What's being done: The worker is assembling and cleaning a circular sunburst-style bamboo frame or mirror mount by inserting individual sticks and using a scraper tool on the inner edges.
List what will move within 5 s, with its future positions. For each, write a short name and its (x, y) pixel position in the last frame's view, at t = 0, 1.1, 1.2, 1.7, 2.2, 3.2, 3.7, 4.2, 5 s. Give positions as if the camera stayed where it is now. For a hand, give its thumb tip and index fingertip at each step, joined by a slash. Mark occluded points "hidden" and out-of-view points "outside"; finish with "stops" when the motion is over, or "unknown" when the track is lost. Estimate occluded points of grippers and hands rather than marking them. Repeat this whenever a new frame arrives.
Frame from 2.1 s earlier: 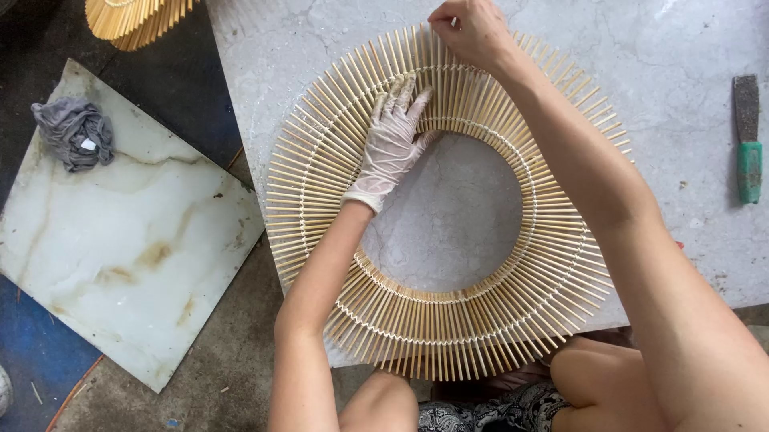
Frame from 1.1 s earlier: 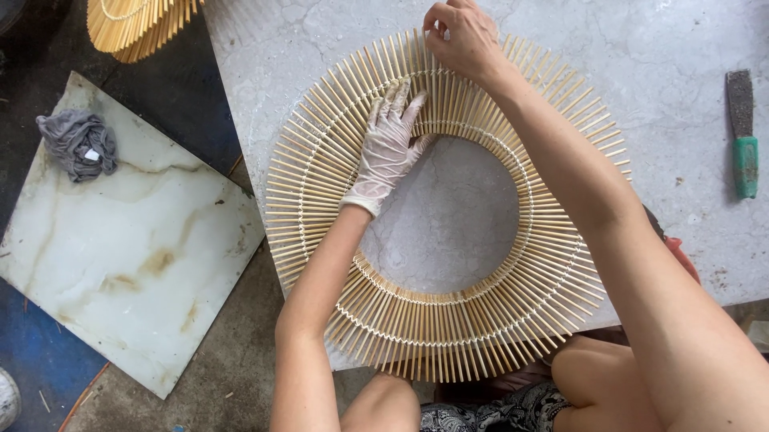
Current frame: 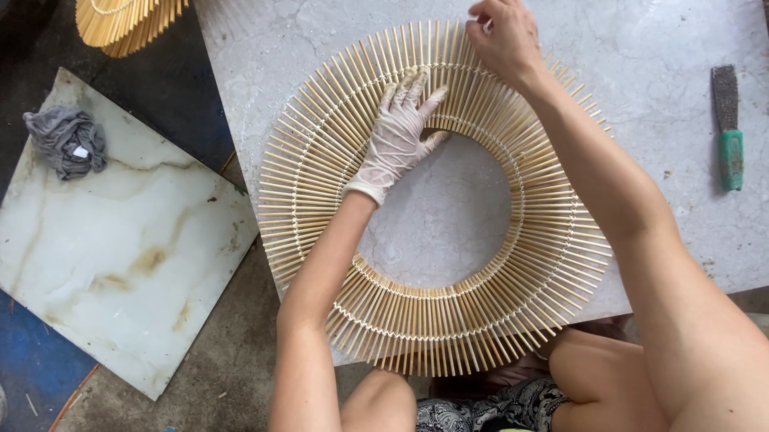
left hand: (448, 138)/(444, 81) (426, 132)/(419, 77) (435, 135)/(420, 79) (439, 133)/(428, 78) (441, 132)/(430, 80) (429, 129)/(414, 72) (429, 127)/(417, 75) (417, 132)/(387, 76) (416, 131)/(396, 72)
right hand: (474, 22)/(475, 17) (429, 14)/outside (431, 18)/(430, 16) (445, 21)/(446, 17) (449, 19)/(441, 14) (425, 16)/(425, 12) (428, 20)/(416, 14) (402, 18)/(400, 5) (399, 18)/(395, 15)

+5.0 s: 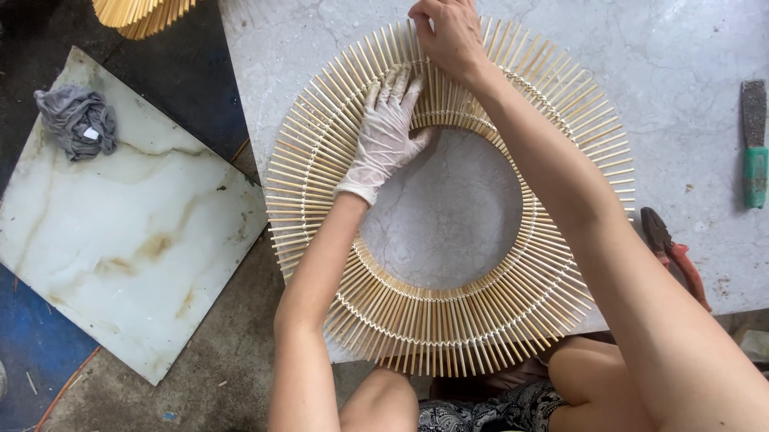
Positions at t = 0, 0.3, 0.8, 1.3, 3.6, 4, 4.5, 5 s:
left hand: (432, 131)/(415, 70) (439, 126)/(418, 70) (440, 128)/(423, 73) (433, 132)/(411, 72) (443, 132)/(426, 73) (441, 131)/(427, 75) (446, 130)/(425, 73) (427, 126)/(395, 72)
right hand: (421, 16)/(416, 13) (432, 12)/(424, 4) (445, 16)/(435, 14) (441, 16)/(439, 8) (464, 15)/(465, 8) (455, 19)/(456, 18) (457, 13)/(453, 12) (412, 14)/(410, 1)

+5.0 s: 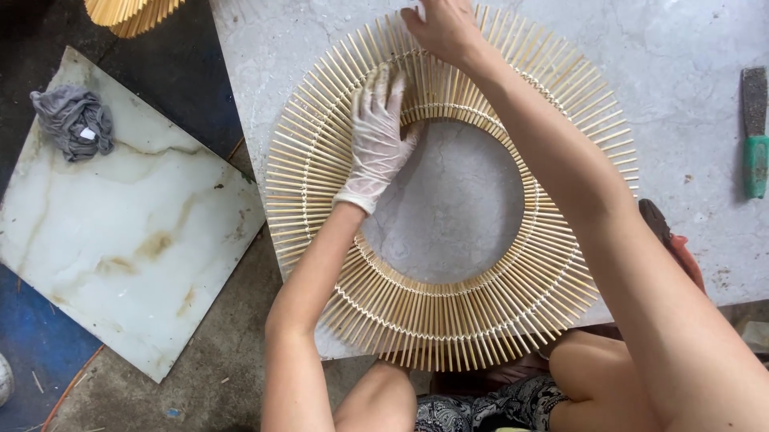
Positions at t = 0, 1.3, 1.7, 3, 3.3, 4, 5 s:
left hand: (428, 122)/(395, 68) (435, 126)/(422, 72) (453, 128)/(438, 70) (424, 122)/(393, 77) (425, 125)/(410, 72) (440, 130)/(418, 72) (444, 130)/(435, 73)
right hand: (411, 8)/outside (432, 9)/(431, 9) (468, 5)/outside unknown

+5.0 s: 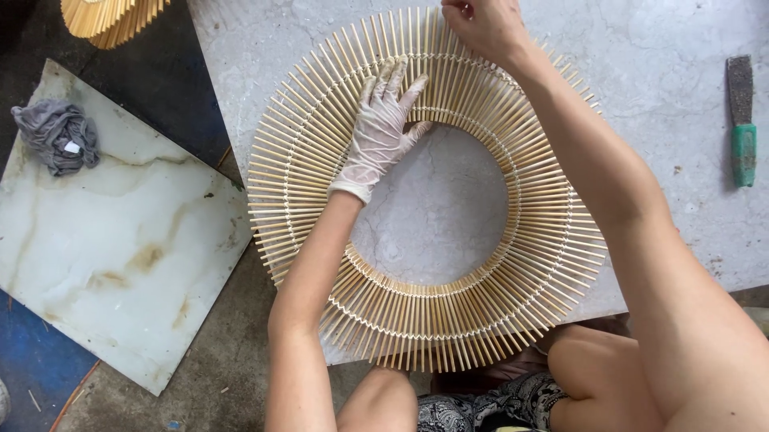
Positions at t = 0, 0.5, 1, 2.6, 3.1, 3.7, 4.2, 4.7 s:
circular sunburst bamboo stick frame: (427, 197) (430, 194) (427, 194) (430, 191) (431, 190) (403, 170) (421, 213) (304, 125)
left hand: (434, 128)/(422, 71) (433, 125)/(427, 68) (445, 128)/(434, 68) (435, 123)/(421, 60) (448, 120)/(435, 60) (463, 245)/(462, 211) (473, 235)/(485, 199) (212, 208)/(243, 182)

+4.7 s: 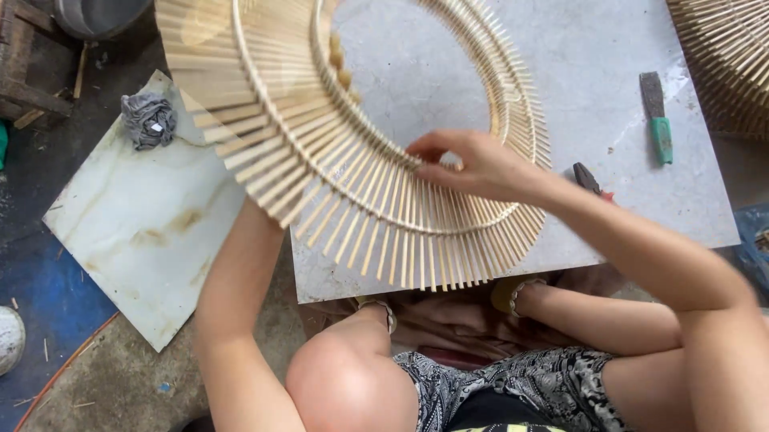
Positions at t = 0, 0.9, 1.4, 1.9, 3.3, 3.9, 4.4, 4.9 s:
circular sunburst bamboo stick frame: (390, 84) (414, 184) (416, 186) (394, 162) (412, 159) (416, 165) (418, 173) (422, 175)
left hand: (312, 147)/(329, 145) (408, 225)/(408, 208) (435, 266)/(434, 224) (407, 284)/(404, 213) (261, 215)/(281, 202) (276, 213)/(296, 206) (283, 206)/(303, 205) (292, 201)/(309, 202)
right hand: (422, 178)/(412, 157) (457, 338)/(459, 342) (487, 323)/(474, 322) (464, 274)/(439, 254) (575, 129)/(563, 135) (561, 141)/(549, 150) (560, 146)/(549, 153) (562, 148)/(548, 152)

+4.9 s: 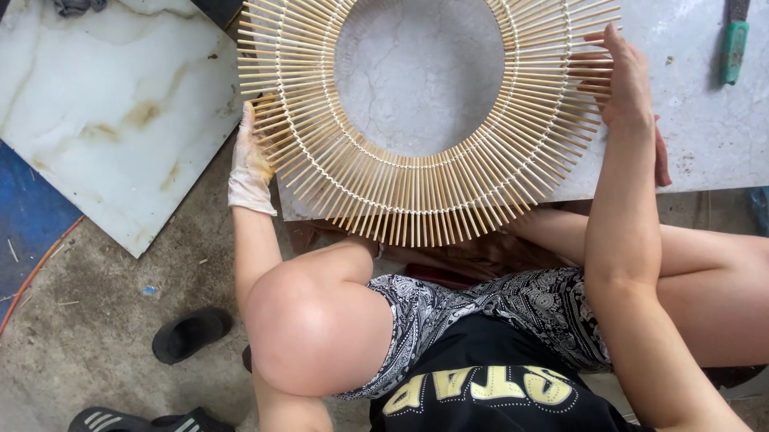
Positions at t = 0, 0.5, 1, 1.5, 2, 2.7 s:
circular sunburst bamboo stick frame: (419, 70) (422, 72) (405, 77) (395, 70) (405, 65) (390, 31)
left hand: (244, 105)/(270, 106) (239, 107)/(266, 105) (257, 133)/(260, 121) (305, 142)/(298, 122) (346, 118)/(333, 115) (326, 75)/(319, 62)
right hand: (612, 30)/(589, 38) (625, 37)/(603, 42) (512, 46)/(521, 33) (463, 92)/(488, 42) (485, 91)/(496, 38) (456, 26)/outside

